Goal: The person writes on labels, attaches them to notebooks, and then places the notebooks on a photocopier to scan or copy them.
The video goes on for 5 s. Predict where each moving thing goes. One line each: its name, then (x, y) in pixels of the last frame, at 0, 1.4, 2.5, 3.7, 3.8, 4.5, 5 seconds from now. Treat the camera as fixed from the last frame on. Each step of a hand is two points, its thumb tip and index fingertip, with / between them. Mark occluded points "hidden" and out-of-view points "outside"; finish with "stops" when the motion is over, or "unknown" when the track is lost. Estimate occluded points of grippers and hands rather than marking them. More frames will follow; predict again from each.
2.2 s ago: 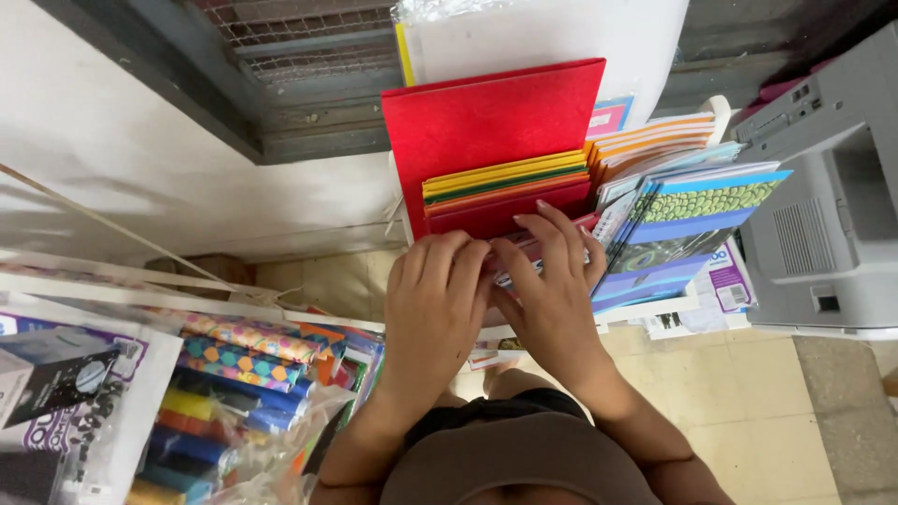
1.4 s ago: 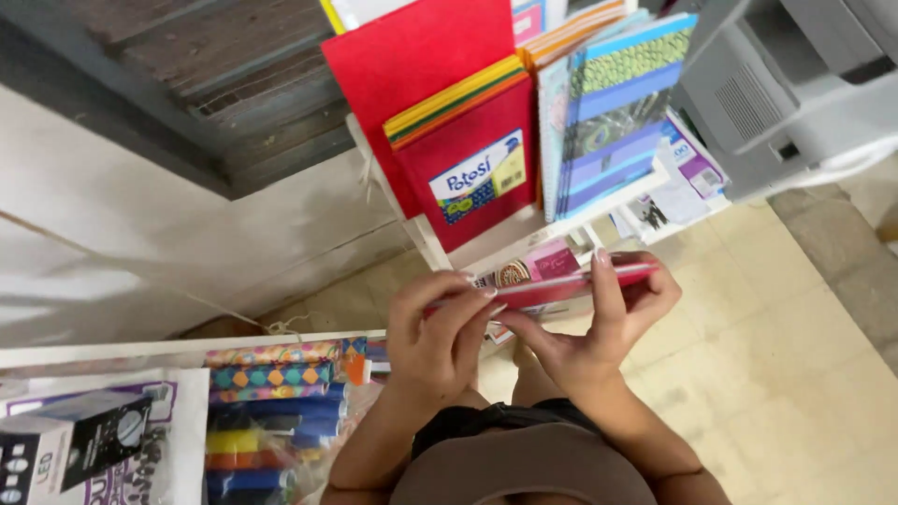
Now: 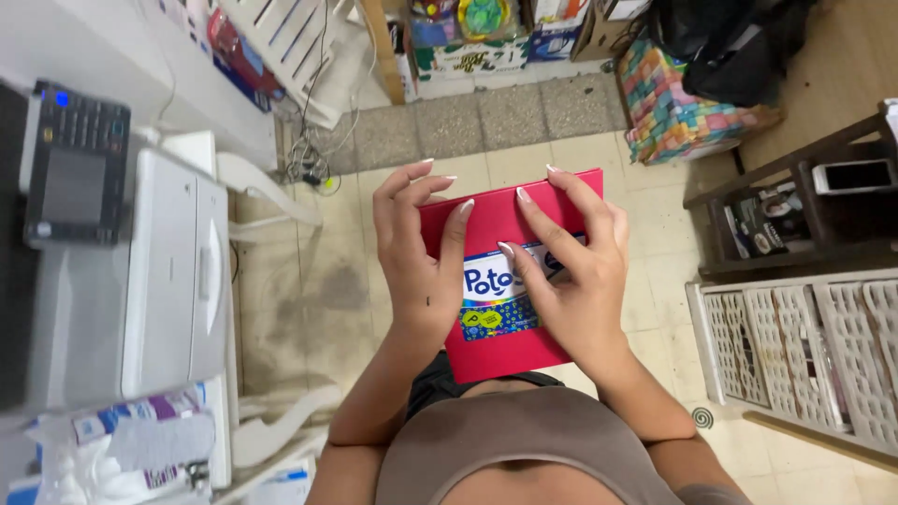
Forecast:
red Potosí notebook: (511, 281) outside outside stops
left hand: (462, 202)/(447, 184) outside outside outside outside outside outside
right hand: (508, 240)/(520, 199) outside outside outside outside outside outside

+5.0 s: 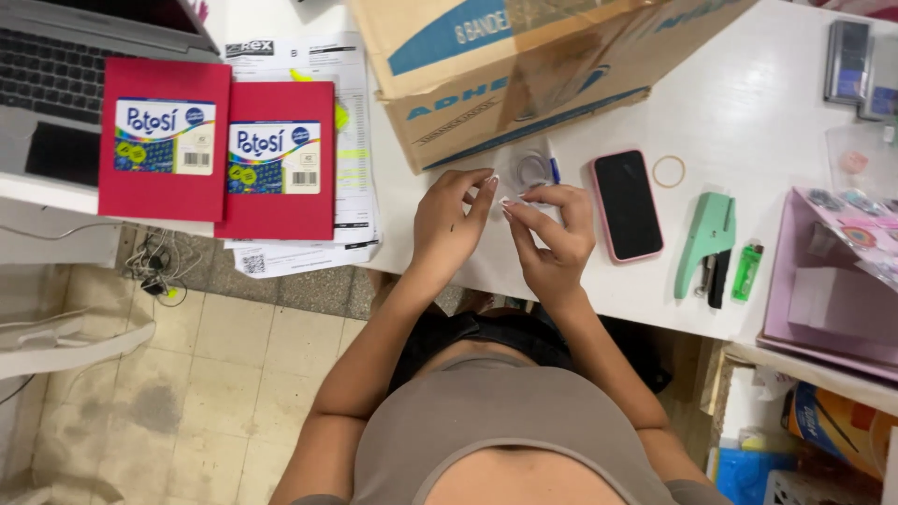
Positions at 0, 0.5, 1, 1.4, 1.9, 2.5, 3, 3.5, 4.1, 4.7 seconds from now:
small white label: (507, 203) (309, 187) (292, 166) (293, 165) (294, 165) (295, 165) hidden hidden hidden hidden
left hand: (494, 179)/(488, 174) (283, 185)/(292, 171) (260, 175)/(267, 153) (264, 173)/(274, 150) (266, 175)/(277, 153) (268, 172)/(280, 160) (266, 173)/(279, 164) (268, 176)/(279, 158) (268, 196)/(272, 152) (252, 205)/(263, 157)
right hand: (511, 205)/(505, 207) (317, 190)/(314, 174) (301, 172)/(318, 149) (298, 171)/(320, 153) (300, 172)/(321, 153) (300, 172)/(317, 159) (308, 171)/(320, 159) (297, 170)/(315, 156) (297, 173)/(326, 141) (285, 159)/(299, 116)

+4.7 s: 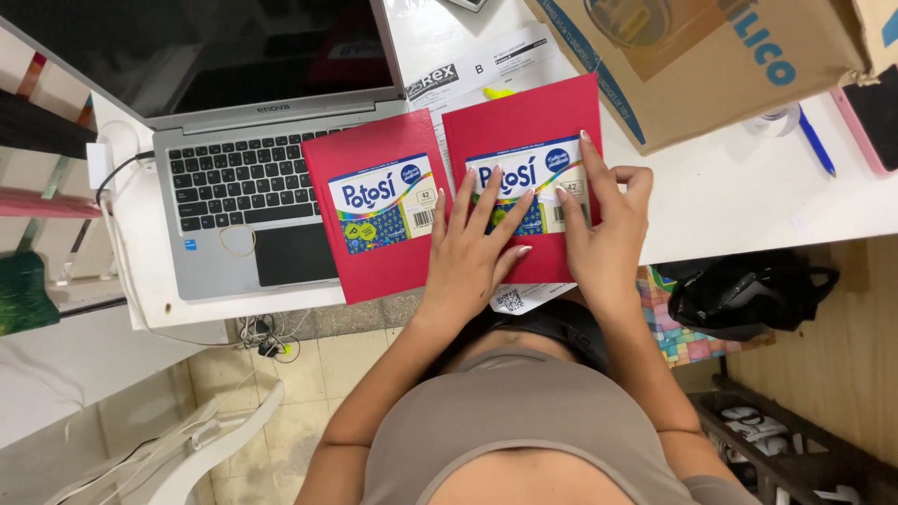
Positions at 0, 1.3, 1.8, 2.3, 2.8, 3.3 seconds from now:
red Potosí notebook: (526, 182) (461, 329) outside outside outside outside
left hand: (528, 247)/(528, 194) (486, 368)/(434, 362) outside outside outside outside
right hand: (568, 188)/(587, 138) (485, 356)/(442, 318) outside outside outside outside

